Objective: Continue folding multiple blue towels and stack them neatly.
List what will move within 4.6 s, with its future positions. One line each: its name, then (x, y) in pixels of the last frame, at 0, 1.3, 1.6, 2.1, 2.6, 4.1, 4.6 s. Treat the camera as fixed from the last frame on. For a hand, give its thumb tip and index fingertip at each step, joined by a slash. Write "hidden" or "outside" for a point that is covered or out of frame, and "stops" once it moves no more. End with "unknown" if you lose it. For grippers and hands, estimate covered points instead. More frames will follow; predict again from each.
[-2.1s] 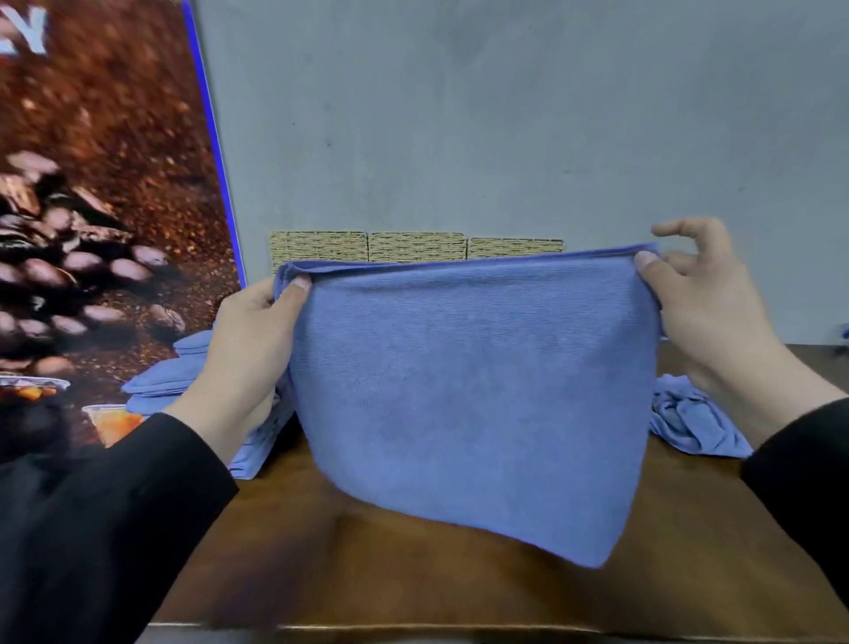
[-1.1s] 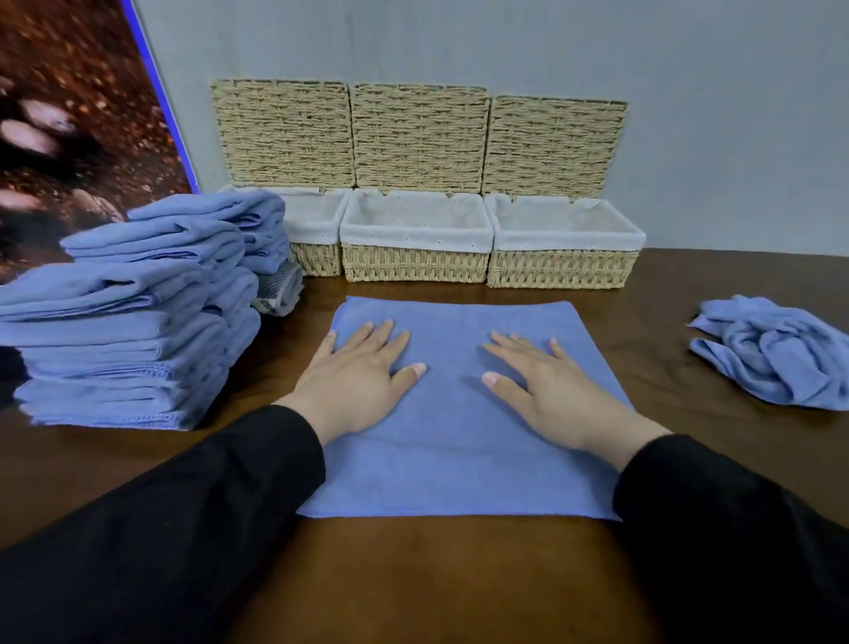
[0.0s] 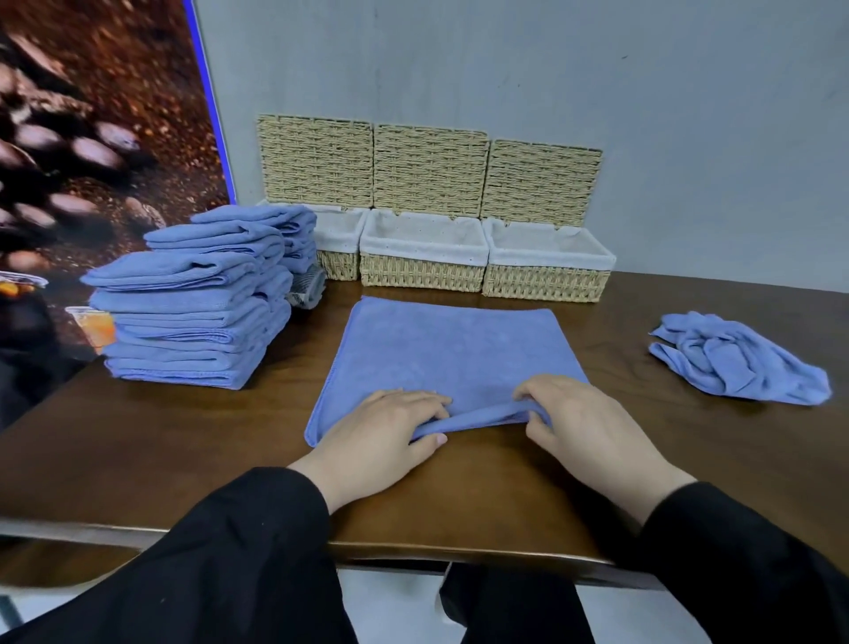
blue towel: (448, 365) (458, 379) (457, 372) (462, 367) (467, 385) (440, 381) (442, 374)
left hand: (448, 432)/(449, 425) (492, 471)/(489, 436) (495, 439)/(490, 419) (337, 383)/(344, 393) (340, 328)/(303, 357) (424, 348)/(426, 335) (413, 367)/(426, 346)
right hand: (534, 415)/(518, 404) (527, 481)/(510, 446) (527, 441)/(516, 440) (589, 394)/(581, 402) (591, 346)/(596, 369) (457, 355)/(453, 326) (469, 362)/(455, 347)

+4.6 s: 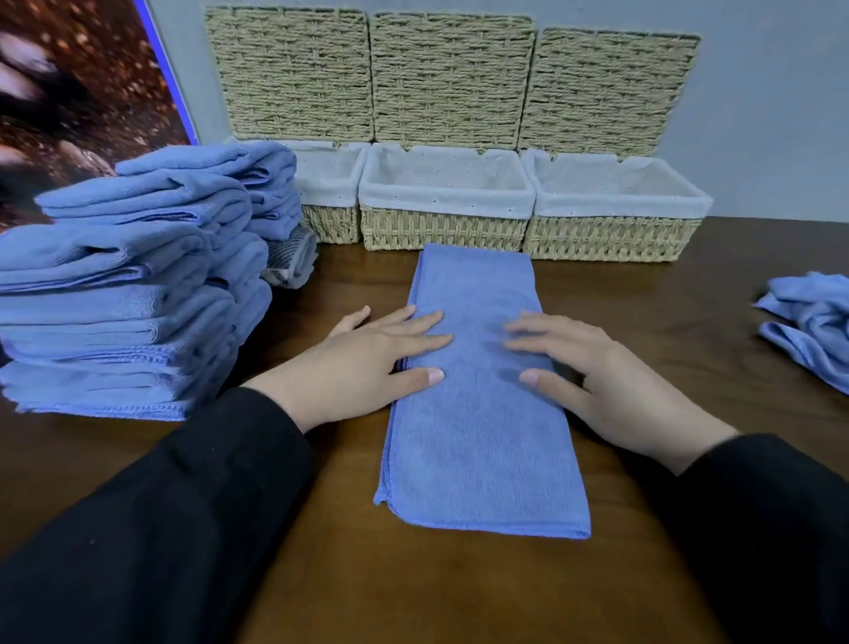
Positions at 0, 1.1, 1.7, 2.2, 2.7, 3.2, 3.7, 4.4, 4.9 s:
blue towel: (480, 382) (483, 327) (482, 315) (479, 326) (482, 326) (484, 314) (481, 322) (477, 325) (489, 317)
left hand: (440, 375)/(455, 338) (451, 341)/(467, 337) (435, 265)/(434, 270) (468, 299)/(469, 275) (466, 325)/(465, 280) (463, 366)/(465, 324) (436, 305)/(423, 311) (478, 347)/(475, 289) (453, 343)/(460, 282)
right hand: (522, 372)/(498, 345) (543, 309)/(535, 334) (522, 262)/(536, 290) (499, 287)/(483, 270) (512, 306)/(491, 288) (521, 342)/(512, 326) (533, 306)/(531, 308) (504, 340)/(483, 301) (512, 341)/(509, 292)

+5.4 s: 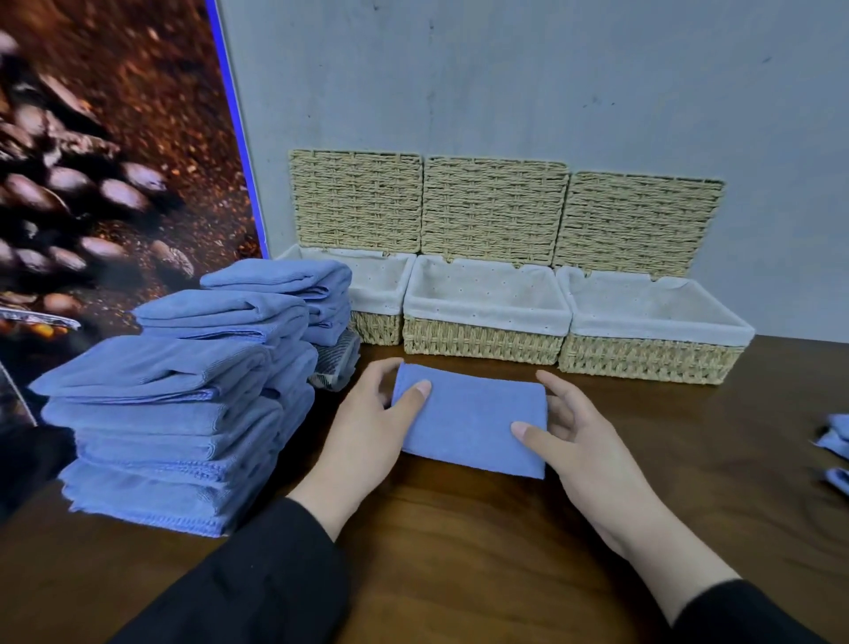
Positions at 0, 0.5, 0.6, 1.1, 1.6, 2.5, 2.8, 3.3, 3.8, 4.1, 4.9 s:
blue towel: (471, 420) (425, 376) (408, 374) (382, 354) (372, 393) stops
blue towel: (836, 446) (836, 446) (836, 446) (836, 446) (836, 446) (719, 504) (573, 495) (548, 446) (517, 475) (523, 482) (539, 472)
left hand: (428, 378)/(412, 358) (443, 417)/(432, 381) (434, 417)/(414, 396) (421, 386)/(412, 353) (567, 434)/(551, 378) (736, 506)/(706, 420) (525, 416)/(523, 426) (521, 401)/(518, 334) (510, 420)/(528, 391) (519, 406)/(534, 414) (382, 317)/(352, 394)
right hand: (514, 423)/(536, 369) (457, 361)/(462, 350) (436, 366)/(437, 348) (439, 356)/(425, 349) (594, 424)/(576, 407) (774, 473)/(765, 492) (610, 436)/(604, 446) (614, 434)/(594, 425) (559, 450)/(560, 458) (536, 456)/(541, 465) (786, 440)/(784, 462)

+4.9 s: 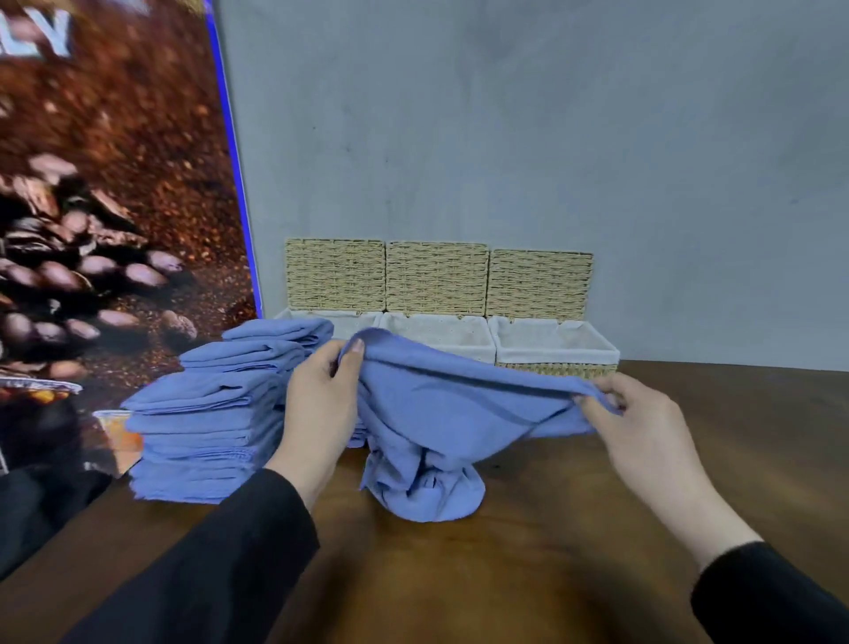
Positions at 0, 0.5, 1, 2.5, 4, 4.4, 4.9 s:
blue towel: (444, 414) (514, 289) (487, 451) (494, 393) (474, 382) (484, 386) (482, 387)
left hand: (358, 340)/(343, 382) (320, 171)/(350, 173) (373, 372)/(347, 397) (477, 479)/(478, 462) (432, 407)/(419, 425) (454, 418)/(447, 408) (444, 416)/(436, 434)
right hand: (582, 396)/(578, 406) (803, 124)/(818, 106) (616, 390)/(606, 404) (542, 424)/(541, 429) (510, 427)/(500, 411) (523, 420)/(517, 405) (518, 436)/(511, 435)

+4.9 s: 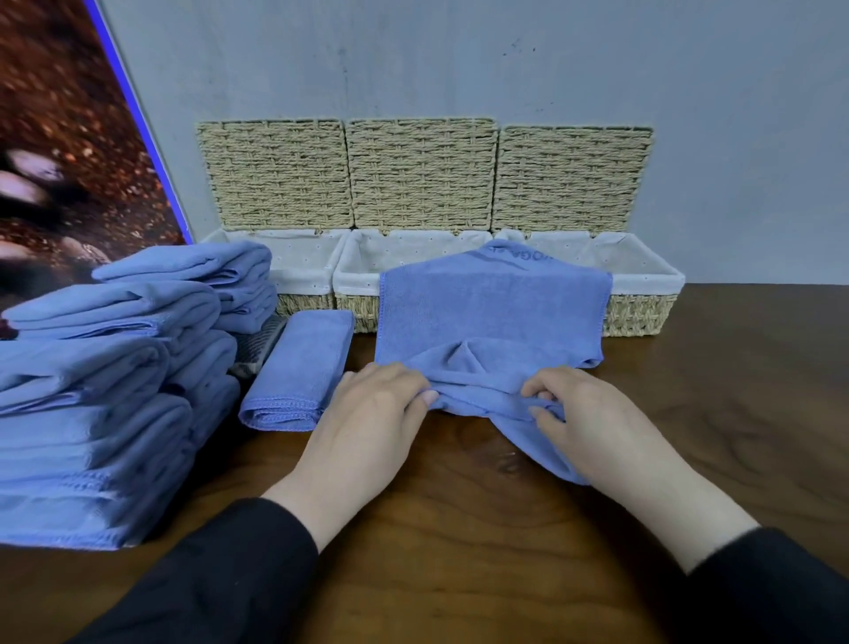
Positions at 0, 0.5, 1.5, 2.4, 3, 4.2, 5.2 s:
blue towel: (488, 348) (478, 374) (544, 411) (504, 482) (497, 447) (494, 465) (522, 483)
left hand: (430, 388)/(420, 411) (366, 396)/(369, 408) (337, 269)/(366, 287) (403, 567)/(418, 513) (440, 425)/(412, 442) (474, 409)/(486, 336) (447, 415)/(426, 403)
right hand: (539, 406)/(529, 405) (583, 492)/(599, 505) (791, 279)/(748, 327) (583, 572)/(556, 507) (564, 495)/(552, 454) (498, 422)/(498, 409) (564, 438)/(617, 425)

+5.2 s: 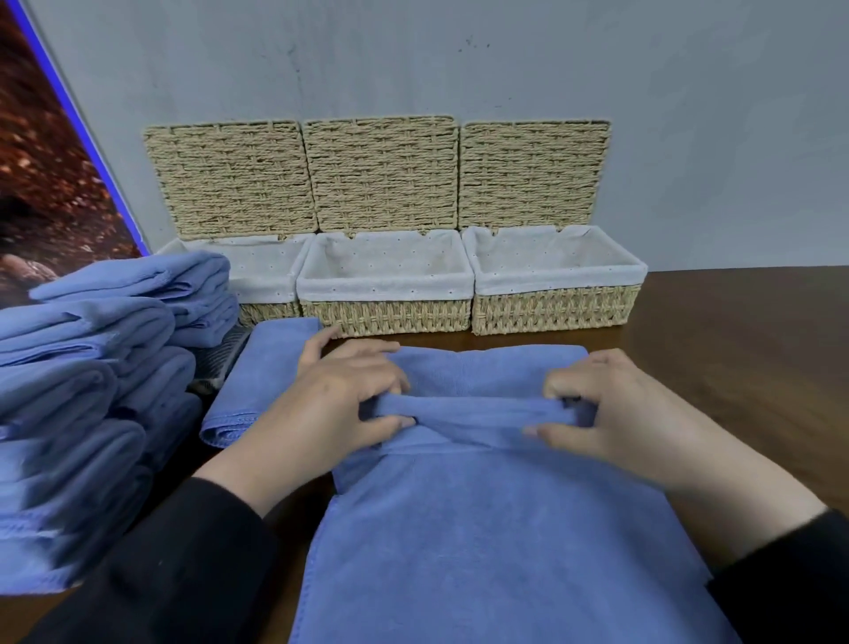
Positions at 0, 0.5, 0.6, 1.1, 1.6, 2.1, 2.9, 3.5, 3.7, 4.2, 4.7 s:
blue towel: (494, 485) (497, 503) (500, 517) (490, 518) (490, 509) (469, 510) (412, 525) (397, 550) (366, 537) (363, 563) (550, 556)
left hand: (415, 420)/(393, 410) (368, 400)/(370, 407) (358, 391)/(348, 403) (340, 556)/(373, 544) (358, 611)/(375, 531) outside/(520, 553) (281, 498)/(282, 601) (33, 483)/(131, 501) (17, 382)/(20, 496) outside/(13, 399) (224, 214)/(236, 279)
right hand: (533, 435)/(584, 419) (615, 393)/(624, 394) (660, 385)/(670, 378) (679, 635)/(675, 632) outside (599, 589)/(583, 603) (575, 568)/(591, 578) (688, 462)/(663, 481) (744, 471)/(714, 460) outside outside

